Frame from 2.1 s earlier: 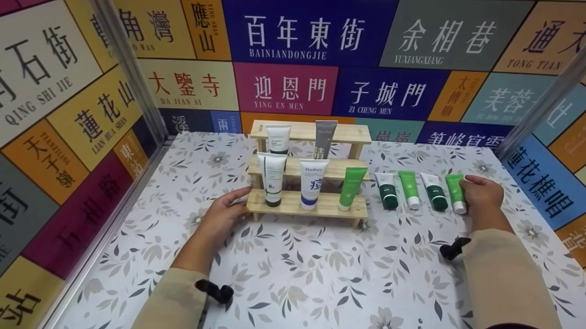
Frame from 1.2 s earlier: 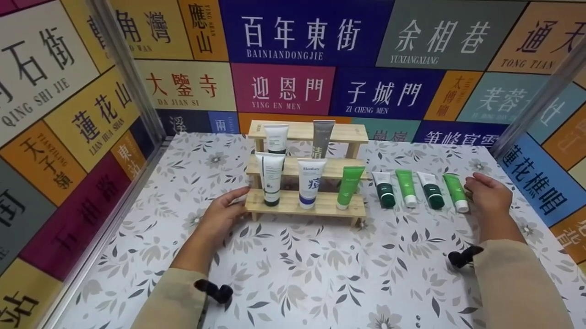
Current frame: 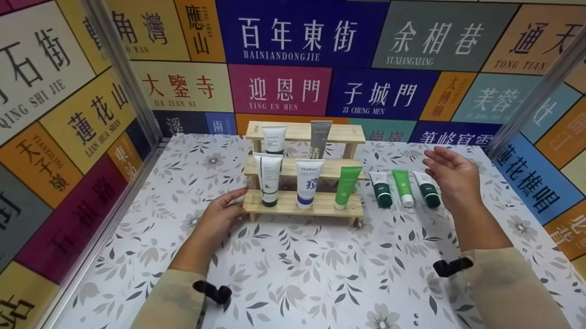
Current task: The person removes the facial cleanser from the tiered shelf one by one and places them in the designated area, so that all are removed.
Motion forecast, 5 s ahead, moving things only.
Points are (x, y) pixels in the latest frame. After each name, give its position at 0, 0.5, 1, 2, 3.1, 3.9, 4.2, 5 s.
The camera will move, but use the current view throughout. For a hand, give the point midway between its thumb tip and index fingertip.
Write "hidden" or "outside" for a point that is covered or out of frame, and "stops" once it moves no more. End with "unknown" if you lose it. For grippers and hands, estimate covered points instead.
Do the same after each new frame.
gray cleanser tube: (319, 140) (319, 140) (319, 140) (319, 140) (328, 146) (375, 148) (389, 158) (392, 190)
right hand: (434, 150) (408, 149) (384, 141) (347, 122) (342, 124) (393, 129) (408, 139) (409, 165)

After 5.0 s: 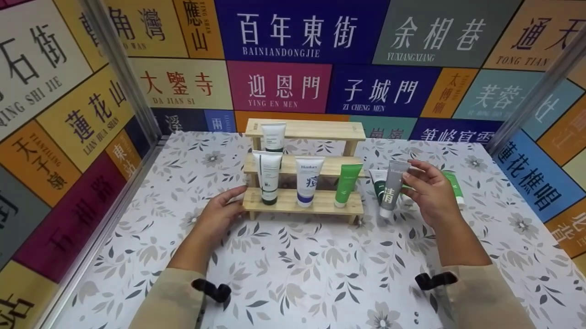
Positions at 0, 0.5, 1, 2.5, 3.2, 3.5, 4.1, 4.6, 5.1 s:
gray cleanser tube: (393, 187) (383, 205) (384, 223) (384, 231) stops
right hand: (410, 163) (395, 182) (393, 194) (392, 199) (395, 204) (395, 208) (393, 203) (387, 182) (388, 158)

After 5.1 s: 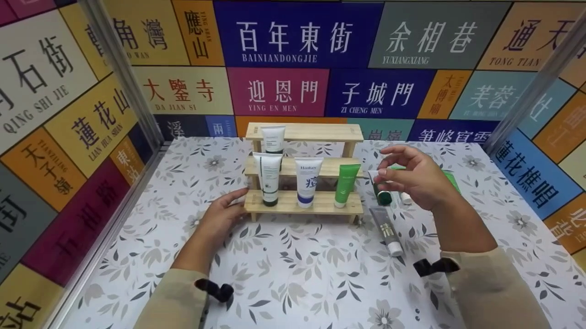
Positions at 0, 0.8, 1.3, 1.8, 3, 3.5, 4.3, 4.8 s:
white and dark green tube: (273, 142) (273, 142) (273, 142) (273, 142) (291, 138) (338, 129) (398, 159) (420, 182)
right hand: (385, 158) (337, 120) (308, 117) (291, 119) (303, 119) (356, 108) (420, 137) (441, 159)

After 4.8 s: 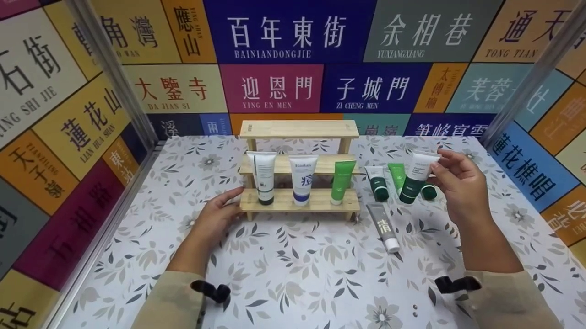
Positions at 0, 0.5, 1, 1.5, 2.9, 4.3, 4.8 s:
white and dark green tube: (417, 177) (419, 192) (414, 207) (411, 218) (405, 225) (409, 229) (409, 229)
right hand: (438, 153) (436, 166) (428, 178) (420, 188) (413, 197) (412, 186) (392, 173)

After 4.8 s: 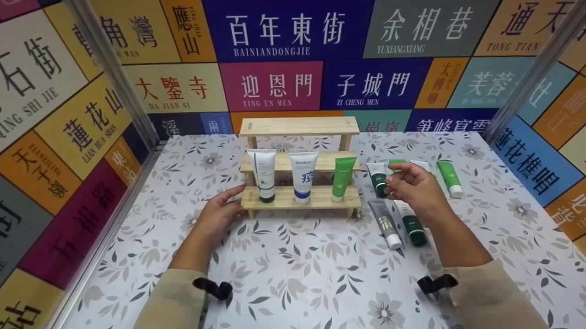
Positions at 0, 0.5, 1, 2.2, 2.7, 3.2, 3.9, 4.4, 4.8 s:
bright green tube: (342, 178) (342, 178) (342, 178) (359, 180) (390, 181) (415, 186) (435, 194) (434, 210) (432, 217)
right hand: (393, 169) (375, 161) (361, 156) (375, 158) (407, 160) (433, 162) (452, 166) (445, 180) (439, 188)

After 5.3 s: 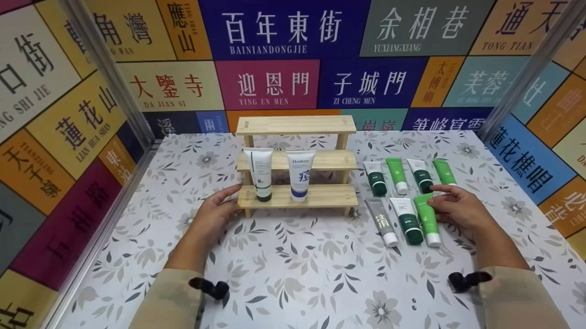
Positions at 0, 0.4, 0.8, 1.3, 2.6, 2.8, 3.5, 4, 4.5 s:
right hand: (432, 189) (433, 190) (435, 191) (434, 193) (417, 178) (404, 180) (362, 175) (336, 166) (323, 158)

